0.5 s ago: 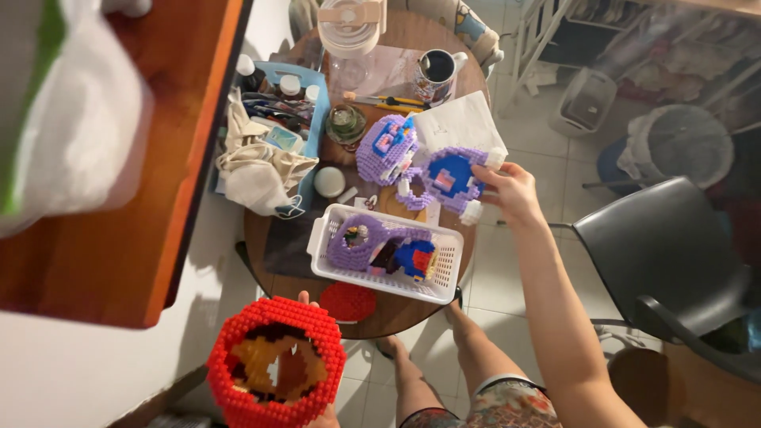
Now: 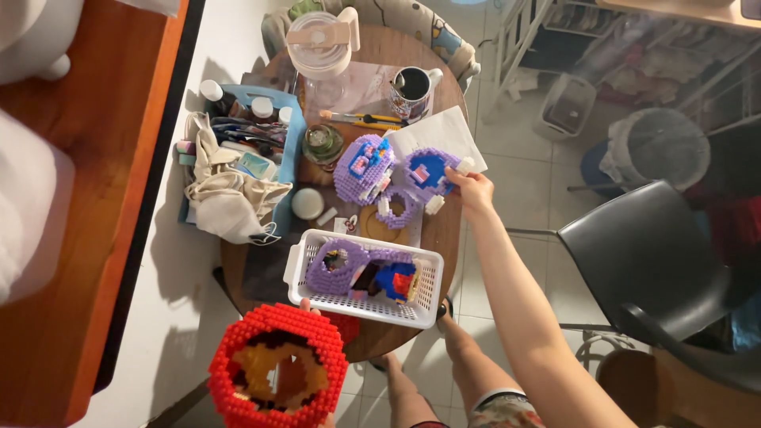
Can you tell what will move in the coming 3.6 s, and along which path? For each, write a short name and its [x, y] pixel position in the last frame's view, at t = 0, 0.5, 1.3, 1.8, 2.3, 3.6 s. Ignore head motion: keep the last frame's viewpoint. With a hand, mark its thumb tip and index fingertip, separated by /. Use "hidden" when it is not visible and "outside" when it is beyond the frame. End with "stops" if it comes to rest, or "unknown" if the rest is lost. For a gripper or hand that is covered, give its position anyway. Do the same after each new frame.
Mario head made of building blocks: hidden [268, 387] outside outside [296, 419] outside
red block cap piece with M logo: [344, 326] [344, 326] [327, 331] [313, 378] [331, 379] outside
purple and blue block body with white feet: [430, 174] [425, 176] [427, 202] stops
right hand: [449, 169]/[455, 171] [440, 181]/[460, 170] [336, 358]/[323, 325] [337, 387]/[292, 372] outside/[322, 346] outside

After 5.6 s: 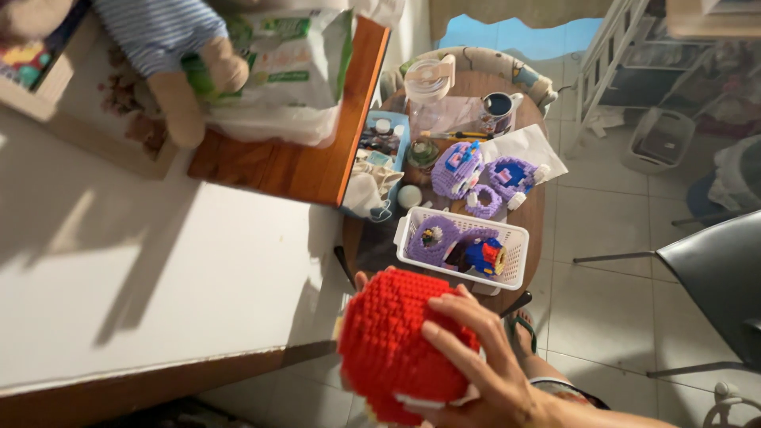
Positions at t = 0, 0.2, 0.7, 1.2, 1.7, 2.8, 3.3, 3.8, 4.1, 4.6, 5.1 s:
Mario head made of building blocks: hidden [402, 348] [406, 333] [411, 326] [411, 322] [413, 320] [406, 333] [402, 338] [402, 319] [398, 313] [397, 340]
red block cap piece with M logo: [420, 357] [424, 349] [423, 323] [432, 300] [438, 299] [437, 295] [434, 323] [433, 319] [423, 297] [400, 276] [396, 298]
right hand: [410, 405]/[430, 327] [417, 397]/[433, 313] [438, 346]/[426, 284] [443, 307]/[430, 268] [444, 318]/[429, 262] [432, 313]/[430, 258] [433, 358]/[433, 286] [447, 333]/[429, 284] [428, 310]/[415, 262] [418, 348]/[416, 272] [412, 359]/[415, 295]

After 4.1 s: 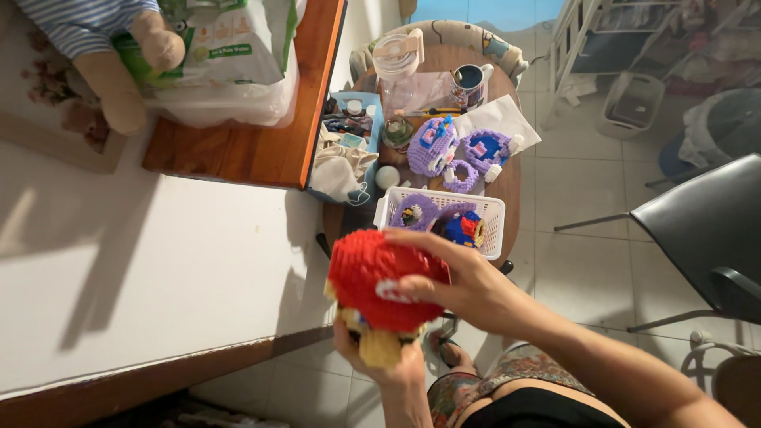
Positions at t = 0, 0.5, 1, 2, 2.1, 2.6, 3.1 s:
Mario head made of building blocks: [382, 301] [374, 295] [372, 321] [389, 264] [392, 261] [399, 226] [392, 227]
red block cap piece with M logo: [396, 276] [369, 257] [364, 278] [392, 221] [394, 218] [402, 175] [393, 182]
left hand: [335, 324]/[356, 279] [327, 312]/[349, 270] [422, 318]/[334, 316] [337, 280]/[359, 240] [351, 284]/[357, 251] [334, 265]/[358, 202] [325, 265]/[360, 200]
right hand: [401, 288]/[387, 242] [393, 326]/[383, 251] [387, 338]/[382, 273] [405, 277]/[427, 226] [406, 279]/[426, 222] [420, 249]/[449, 186] [398, 266]/[425, 212]

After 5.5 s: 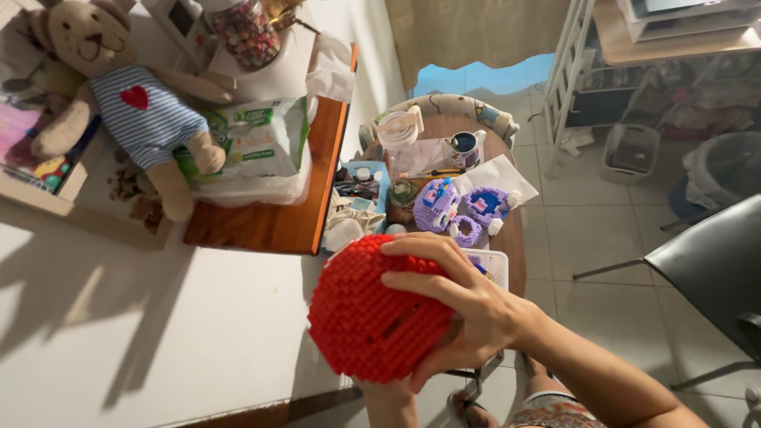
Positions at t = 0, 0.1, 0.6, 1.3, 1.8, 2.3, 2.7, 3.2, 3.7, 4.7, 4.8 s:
Mario head made of building blocks: [380, 311] [379, 309] [385, 319] [393, 308] [382, 302] [403, 300] [403, 305] [405, 308] [404, 308] [411, 314] [409, 316]
red block cap piece with M logo: [367, 271] [367, 269] [371, 278] [392, 267] [385, 260] [410, 270] [404, 273] [403, 274] [401, 277] [407, 277] [409, 276]
right hand: [416, 388]/[390, 277] [414, 386]/[391, 277] [423, 403]/[401, 293] [438, 384]/[426, 259] [415, 380]/[420, 257] [421, 316]/[403, 231] [428, 318]/[383, 242] [439, 318]/[382, 250] [429, 314]/[382, 252] [437, 316]/[394, 258] [436, 313]/[391, 262]

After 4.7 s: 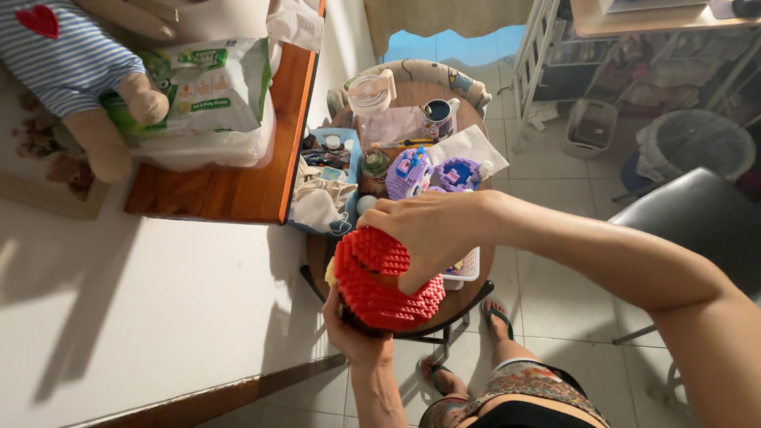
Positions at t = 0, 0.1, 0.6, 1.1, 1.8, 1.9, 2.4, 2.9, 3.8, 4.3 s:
red block cap piece with M logo: [380, 250] [383, 248] [397, 226] [382, 268] [380, 260] [380, 260] [394, 279] [396, 284] [398, 282] [393, 260]
left hand: [330, 289]/[348, 261] [327, 291]/[344, 261] [323, 302]/[347, 266] [326, 295]/[345, 258] [323, 295]/[346, 263] [323, 297]/[347, 264] [323, 304]/[345, 259] [323, 313]/[336, 256] [324, 313]/[337, 255] [329, 306]/[351, 269]
right hand: [413, 288]/[367, 230] [412, 285]/[364, 234] [411, 265]/[365, 212] [400, 312]/[357, 234] [397, 308]/[351, 230] [397, 311]/[349, 231] [409, 330]/[360, 244] [400, 333]/[362, 253] [394, 332]/[373, 245] [395, 298]/[364, 225]

